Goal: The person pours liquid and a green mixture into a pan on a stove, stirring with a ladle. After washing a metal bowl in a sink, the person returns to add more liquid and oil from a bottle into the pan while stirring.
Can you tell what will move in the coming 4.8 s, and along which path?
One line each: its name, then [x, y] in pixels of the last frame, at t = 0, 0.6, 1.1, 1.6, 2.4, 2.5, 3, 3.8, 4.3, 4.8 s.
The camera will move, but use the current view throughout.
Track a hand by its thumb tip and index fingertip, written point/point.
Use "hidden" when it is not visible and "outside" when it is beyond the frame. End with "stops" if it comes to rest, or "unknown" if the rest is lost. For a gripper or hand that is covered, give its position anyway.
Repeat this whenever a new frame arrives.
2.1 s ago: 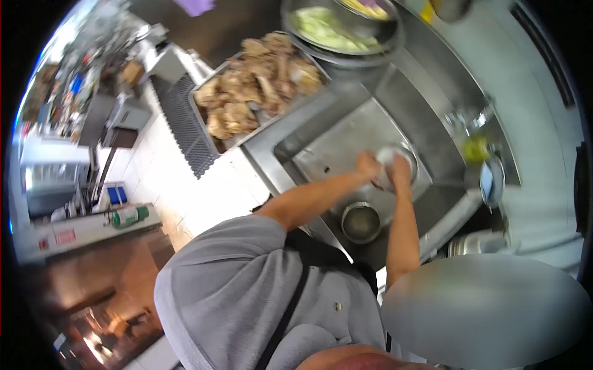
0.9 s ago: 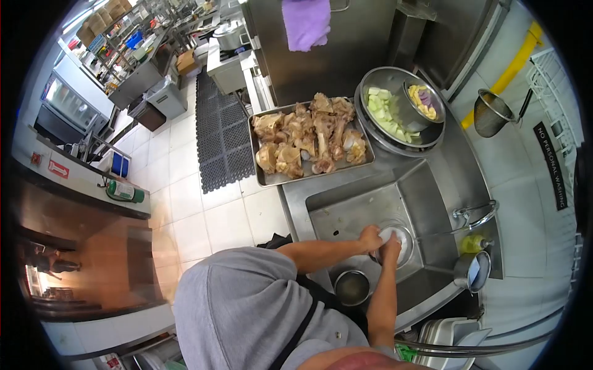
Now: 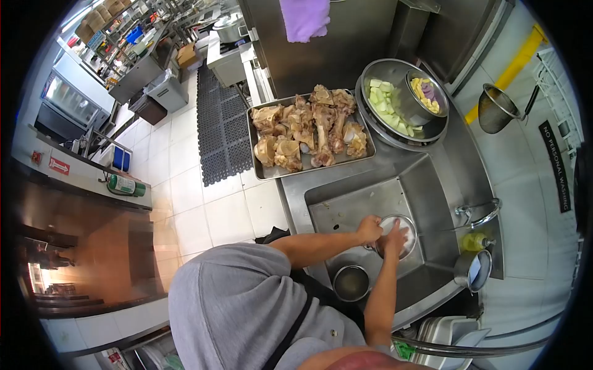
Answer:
metal bowl of white liquid: [395, 237] [398, 236] [393, 234] [391, 236] [387, 227] [385, 227] [343, 220] [154, 173] [148, 138] [141, 104]
left hand: [377, 231]/[380, 232] [381, 228]/[378, 229] [378, 229]/[378, 230] [376, 229]/[375, 230] [373, 224]/[373, 225] [371, 222]/[371, 223] [319, 217]/[319, 217] [143, 186]/[140, 186] [140, 148]/[139, 148] [135, 110]/[135, 110]
right hand: [377, 237]/[397, 221] [388, 236]/[397, 220] [391, 236]/[396, 226] [383, 233]/[385, 227] [399, 231]/[400, 223] [418, 233]/[421, 228] [454, 216]/[452, 218] [373, 213]/[377, 213] [203, 96]/[206, 93] [172, 46]/[176, 46]

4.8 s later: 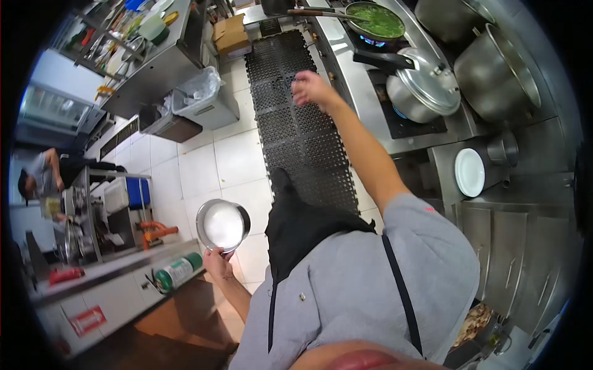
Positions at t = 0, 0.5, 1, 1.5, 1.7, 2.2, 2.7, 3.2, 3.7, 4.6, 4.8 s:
metal bowl of white liquid: [223, 226] [199, 59] outside outside outside outside outside outside outside stops
long metal ladle with wooden handle: [329, 14] [327, 6] outside outside outside outside outside outside outside outside outside
left hand: [219, 248]/[216, 244] [184, 85]/[184, 83] outside outside outside outside outside outside outside outside outside
right hand: [291, 84]/[293, 78] [318, 11]/[315, 15] [327, 2]/[328, 5] [322, 10]/[328, 14] [328, 23]/[337, 26] outside/[334, 4] [339, 25]/[348, 27] outside/[344, 4] [348, 26]/[357, 28] [349, 14]/[358, 17] [341, 25]/[350, 26]

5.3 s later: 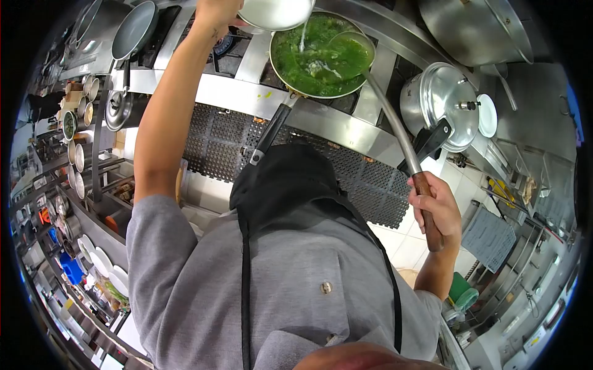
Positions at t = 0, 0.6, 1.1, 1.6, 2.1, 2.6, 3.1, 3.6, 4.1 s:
metal bowl of white liquid: [275, 10] [279, 5] [252, 17] [100, 53] [82, 59] [99, 52] stops
long metal ladle with wooden handle: [392, 120] [346, 110] [391, 111] [303, 100] [253, 96] [278, 82] [232, 94] [353, 151] hidden
left hand: [237, 1]/outside outside [217, 20]/[221, 20] [92, 66]/[98, 60] [81, 76]/[77, 81] [100, 51]/[103, 54] [93, 81]/[90, 81] [192, 218]/[195, 215] [123, 248]/[121, 244]
right hand: [416, 198]/[411, 185] [361, 173]/[358, 163] [407, 195]/[405, 180] [303, 173]/[308, 163] [232, 166]/[243, 169] [236, 146]/[252, 144] [232, 154]/[225, 139] [342, 242]/[353, 214] [297, 167]/[299, 145]

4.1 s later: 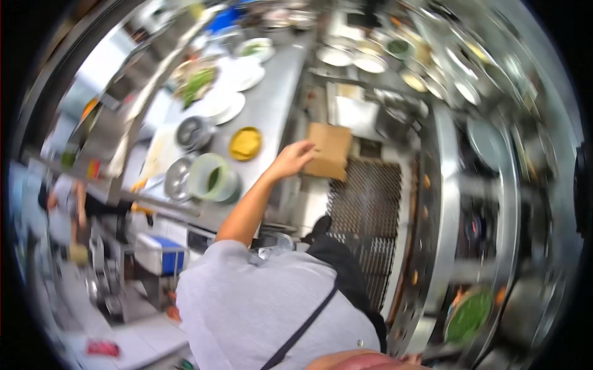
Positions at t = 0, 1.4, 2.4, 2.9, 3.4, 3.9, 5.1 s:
long metal ladle with wooden handle: hidden [454, 344] [437, 362] outside [436, 367] [441, 368] outside
squeeze bottle of yellow oil: hidden hidden [502, 308] [483, 342] [495, 320] [491, 329] [491, 327]
left hand: [311, 155]/[312, 147] outside [496, 283]/[509, 284] [483, 319]/[484, 325] [492, 303]/[493, 304] [485, 317]/[490, 317] [487, 315]/[491, 319]
right hand: [417, 343]/[427, 337] [428, 350]/[428, 351] outside outside outside outside outside

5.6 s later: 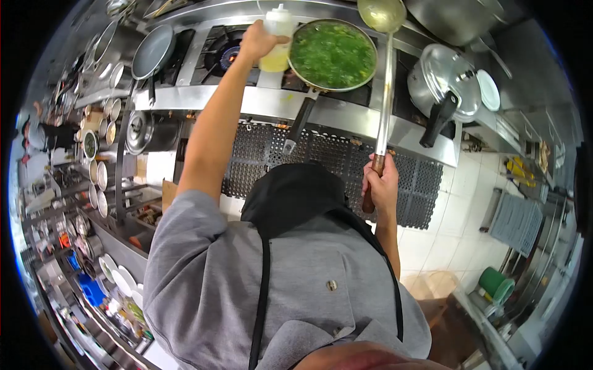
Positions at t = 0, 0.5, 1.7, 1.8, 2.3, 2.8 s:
long metal ladle with wooden handle: [386, 94] [344, 102] [241, 126] [232, 127] [314, 108] [355, 103]
squeeze bottle of yellow oil: [275, 41] [82, 195] [84, 321] [83, 320] hidden hidden
left hand: [281, 39]/[267, 28] [110, 156]/[94, 135] [97, 306]/[98, 311] [93, 300]/[92, 304] [146, 180]/[145, 172] [312, 123]/[307, 127]
right hand: [367, 168]/[370, 157] [341, 161]/[340, 155] [253, 149]/[256, 161] [243, 154]/[249, 173] [302, 168]/[308, 161] [333, 158]/[342, 155]

